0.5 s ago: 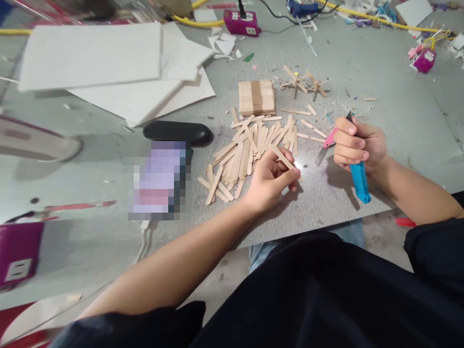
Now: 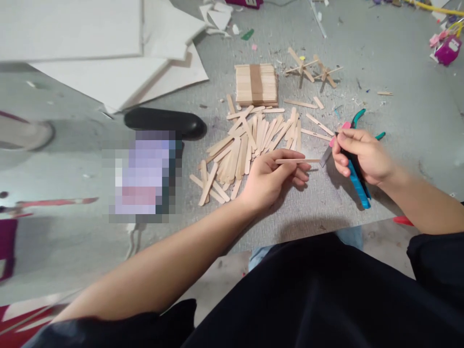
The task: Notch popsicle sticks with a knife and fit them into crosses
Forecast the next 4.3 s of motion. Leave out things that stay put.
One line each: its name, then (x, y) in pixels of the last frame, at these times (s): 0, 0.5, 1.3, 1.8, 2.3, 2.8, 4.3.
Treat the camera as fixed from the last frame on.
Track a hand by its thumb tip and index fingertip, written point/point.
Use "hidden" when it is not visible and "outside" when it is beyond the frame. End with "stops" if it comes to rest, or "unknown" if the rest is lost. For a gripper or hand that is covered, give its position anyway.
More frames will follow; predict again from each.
wooden popsicle stick: (297, 161) (300, 173) (295, 153) (300, 165) (300, 165) (300, 165) (305, 167)
blue utility knife: (355, 172) (358, 171) (334, 175) (334, 183) stops
left hand: (303, 164)/(302, 161) (296, 171)/(301, 171) (304, 161)/(291, 167) (303, 174)/(299, 183) (299, 176)/(293, 191) (311, 184)/(294, 189) (299, 173)/(307, 174)
right hand: (330, 134)/(339, 153) (355, 148)/(353, 158) (307, 177)/(320, 184) (310, 188)/(315, 193) (312, 188)/(320, 192) (311, 190)/(320, 194) (310, 187)/(328, 194)

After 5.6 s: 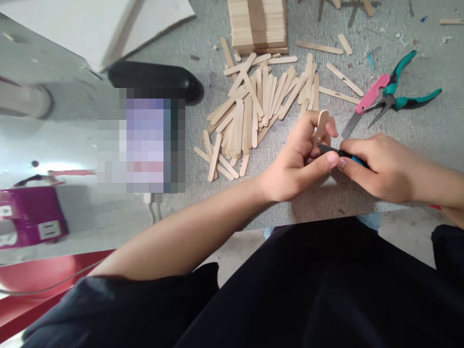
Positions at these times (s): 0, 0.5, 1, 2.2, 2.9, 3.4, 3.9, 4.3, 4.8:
wooden popsicle stick: (319, 136) (318, 138) (316, 141) (314, 145) (311, 144) (310, 142) (314, 141) (320, 134) (318, 133)
blue utility knife: (360, 162) (358, 166) (356, 171) (355, 176) (353, 176) (352, 176) (353, 172) (360, 165) (357, 165)
right hand: (331, 165)/(356, 173) (332, 164)/(345, 174) (333, 168)/(341, 175) (332, 173)/(341, 181) (332, 173)/(341, 181) (331, 172)/(340, 179) (332, 167)/(336, 173) (338, 160)/(346, 169) (337, 158)/(345, 162)

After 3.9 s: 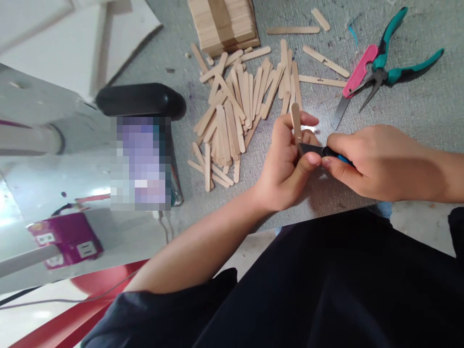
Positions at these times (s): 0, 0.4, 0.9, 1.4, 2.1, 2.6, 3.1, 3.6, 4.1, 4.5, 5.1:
wooden popsicle stick: (298, 135) (304, 126) (303, 125) (298, 125) (306, 127) (306, 129) (305, 139) (306, 139) (307, 142) (305, 140) (309, 146)
blue utility knife: (349, 162) (356, 154) (354, 154) (357, 149) (364, 167) (359, 169) (359, 175) (362, 176) (362, 183) (362, 181) (372, 178)
left hand: (320, 171)/(315, 122) (310, 140)/(315, 158) (309, 133)/(310, 169) (312, 125)/(313, 154) (313, 134)/(309, 167) (308, 138)/(306, 165) (307, 145)/(288, 171) (304, 147)/(285, 172) (304, 148)/(284, 176) (308, 151)/(289, 177) (307, 156)/(288, 179)
right hand: (324, 160)/(333, 165) (329, 152)/(342, 160) (330, 150)/(341, 152) (328, 145)/(345, 145) (310, 161)/(337, 172) (310, 159)/(336, 175) (310, 165)/(337, 183) (312, 173)/(339, 185) (305, 175)/(339, 187) (309, 174)/(343, 187) (312, 177)/(344, 185)

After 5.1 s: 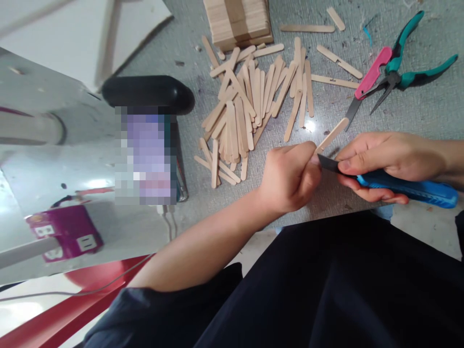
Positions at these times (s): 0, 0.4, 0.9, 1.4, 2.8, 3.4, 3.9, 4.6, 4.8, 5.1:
wooden popsicle stick: (322, 147) (320, 143) (320, 141) (322, 147) (323, 143) (320, 140) (321, 136) (324, 139) (323, 138) (321, 134)
blue utility knife: (386, 181) (381, 180) (378, 185) (385, 179) (384, 178) (375, 176) (372, 169) (377, 177) stops
left hand: (319, 157)/(300, 179) (317, 150)/(297, 173) (324, 148)/(298, 177) (323, 153)/(298, 179) (322, 151)/(296, 172) (319, 146)/(296, 169) (318, 144)/(297, 173) (319, 149)/(297, 171) (320, 148)/(298, 171) (316, 145)/(297, 168)
right hand: (325, 178)/(355, 187) (317, 171)/(349, 183) (319, 174)/(351, 188) (323, 175)/(355, 186) (317, 173)/(359, 180) (330, 161)/(362, 177) (332, 159)/(360, 173) (317, 168)/(352, 180) (320, 167)/(351, 178) (314, 163)/(352, 177)

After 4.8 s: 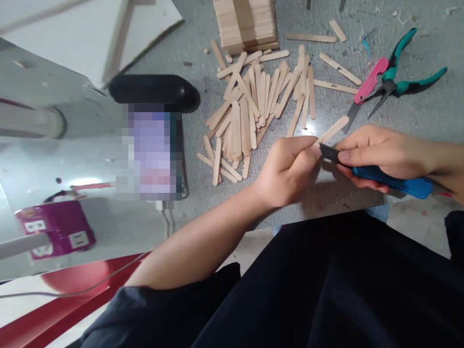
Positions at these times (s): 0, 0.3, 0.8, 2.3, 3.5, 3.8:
blue utility knife: (376, 173) (374, 172) (372, 174) (382, 171) (377, 173) (377, 160)
left hand: (320, 148)/(300, 169) (317, 145)/(298, 166) (311, 143)/(295, 166) (311, 150)/(294, 170) (317, 149)/(297, 168) (314, 147)/(295, 169)
right hand: (320, 165)/(349, 177) (315, 161)/(350, 175) (324, 156)/(356, 173) (321, 164)/(350, 175) (319, 167)/(352, 177) (322, 148)/(356, 164)

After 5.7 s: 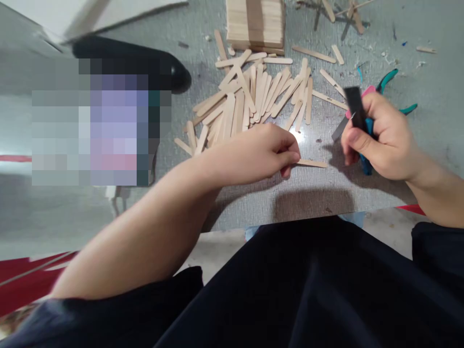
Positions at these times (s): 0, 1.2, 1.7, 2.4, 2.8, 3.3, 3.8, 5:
wooden popsicle stick: (302, 162) (300, 163) (301, 163) (301, 166) (302, 166) (304, 167) (305, 164) (310, 151)
blue utility knife: (361, 130) (340, 167) (341, 166) (336, 166) (337, 166) (339, 168) (344, 163) (349, 154)
left hand: (298, 163)/(288, 176) (291, 164)/(282, 173) (290, 165)/(282, 174) (293, 165)/(285, 172) (297, 163)/(286, 169) (296, 163)/(289, 171) (299, 158)/(294, 167) (300, 141)/(301, 150)
right hand: (334, 143)/(353, 120) (328, 167)/(335, 171) (329, 167)/(336, 171) (329, 168)/(333, 174) (330, 170)/(333, 174) (329, 171)/(336, 178) (327, 168)/(341, 175) (323, 165)/(346, 167)

